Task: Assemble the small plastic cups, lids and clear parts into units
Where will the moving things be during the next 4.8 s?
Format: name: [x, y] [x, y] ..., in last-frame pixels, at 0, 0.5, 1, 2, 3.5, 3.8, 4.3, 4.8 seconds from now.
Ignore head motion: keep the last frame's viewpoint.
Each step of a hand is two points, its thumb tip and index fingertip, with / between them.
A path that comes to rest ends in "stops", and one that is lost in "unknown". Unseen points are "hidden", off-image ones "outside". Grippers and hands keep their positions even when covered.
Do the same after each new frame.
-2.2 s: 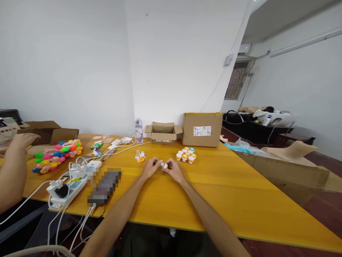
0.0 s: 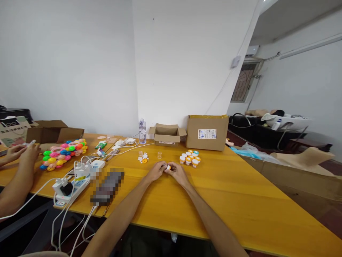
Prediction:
white round lid: [168, 168] [167, 168] [167, 167] [167, 167] [163, 173] stops
left hand: [167, 166]/[167, 170] [166, 167]/[167, 170] [166, 167]/[168, 170] [166, 166]/[168, 169] [163, 161]/[164, 162] [168, 163]/[168, 165] [170, 166]/[171, 165] [171, 166]/[172, 166]
right hand: [164, 170]/[164, 167] [164, 170]/[164, 169] [164, 170]/[164, 169] [164, 169]/[164, 169] [162, 171]/[164, 166] [167, 164]/[166, 166] [168, 163]/[169, 170] [170, 162]/[169, 170]

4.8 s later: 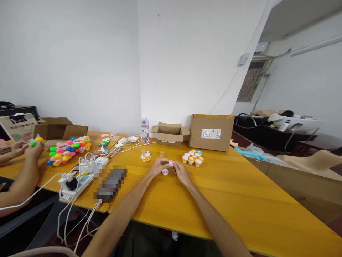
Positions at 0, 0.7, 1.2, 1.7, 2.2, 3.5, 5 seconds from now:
small white plastic cap: hidden hidden hidden [169, 162] [160, 160] [168, 162] [160, 159]
left hand: [173, 165]/[174, 165] [173, 166]/[174, 163] [173, 165]/[174, 163] [170, 163]/[171, 162] [159, 162]/[161, 162] [173, 164]/[172, 163] [160, 161]/[162, 160]

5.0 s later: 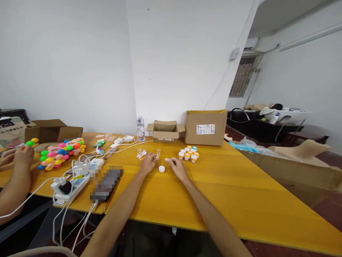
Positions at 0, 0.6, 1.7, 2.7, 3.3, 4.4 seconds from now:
left hand: [157, 159]/[159, 158] [156, 161]/[158, 160] [158, 161]/[159, 161] [156, 158]/[158, 158] [158, 157]/[160, 161] [167, 168]/[164, 168]
right hand: [167, 159]/[169, 165] [166, 159]/[164, 160] [164, 157]/[161, 157] [162, 157]/[161, 159] [161, 170]/[160, 167] [163, 164]/[166, 166]

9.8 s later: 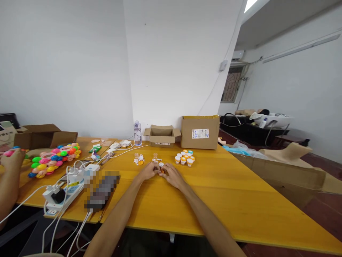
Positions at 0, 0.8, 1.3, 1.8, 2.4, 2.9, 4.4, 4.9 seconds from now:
left hand: [159, 172]/[160, 175] [159, 174]/[159, 175] [157, 174]/[158, 174] [156, 167]/[157, 169] [155, 167]/[156, 168] [161, 176]/[159, 171] [162, 175]/[159, 173] [161, 172]/[160, 169]

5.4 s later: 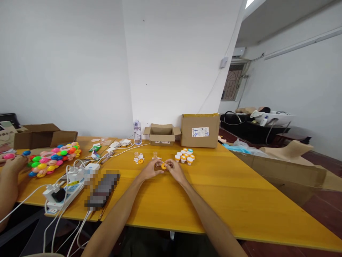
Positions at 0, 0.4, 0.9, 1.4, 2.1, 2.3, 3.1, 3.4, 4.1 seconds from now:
left hand: [164, 172]/[163, 166] [161, 172]/[160, 174] [157, 162]/[157, 165] [154, 160]/[155, 162] [158, 163]/[158, 166] [161, 165]/[161, 168] [162, 167]/[162, 169] [158, 162]/[158, 165] [158, 166]/[160, 169]
right hand: [164, 164]/[163, 165] [169, 164]/[167, 164] [164, 166]/[161, 165] [161, 168]/[160, 166] [162, 169]/[159, 168] [159, 169]/[157, 165] [159, 169]/[158, 168] [161, 170]/[159, 171] [163, 169]/[161, 170]

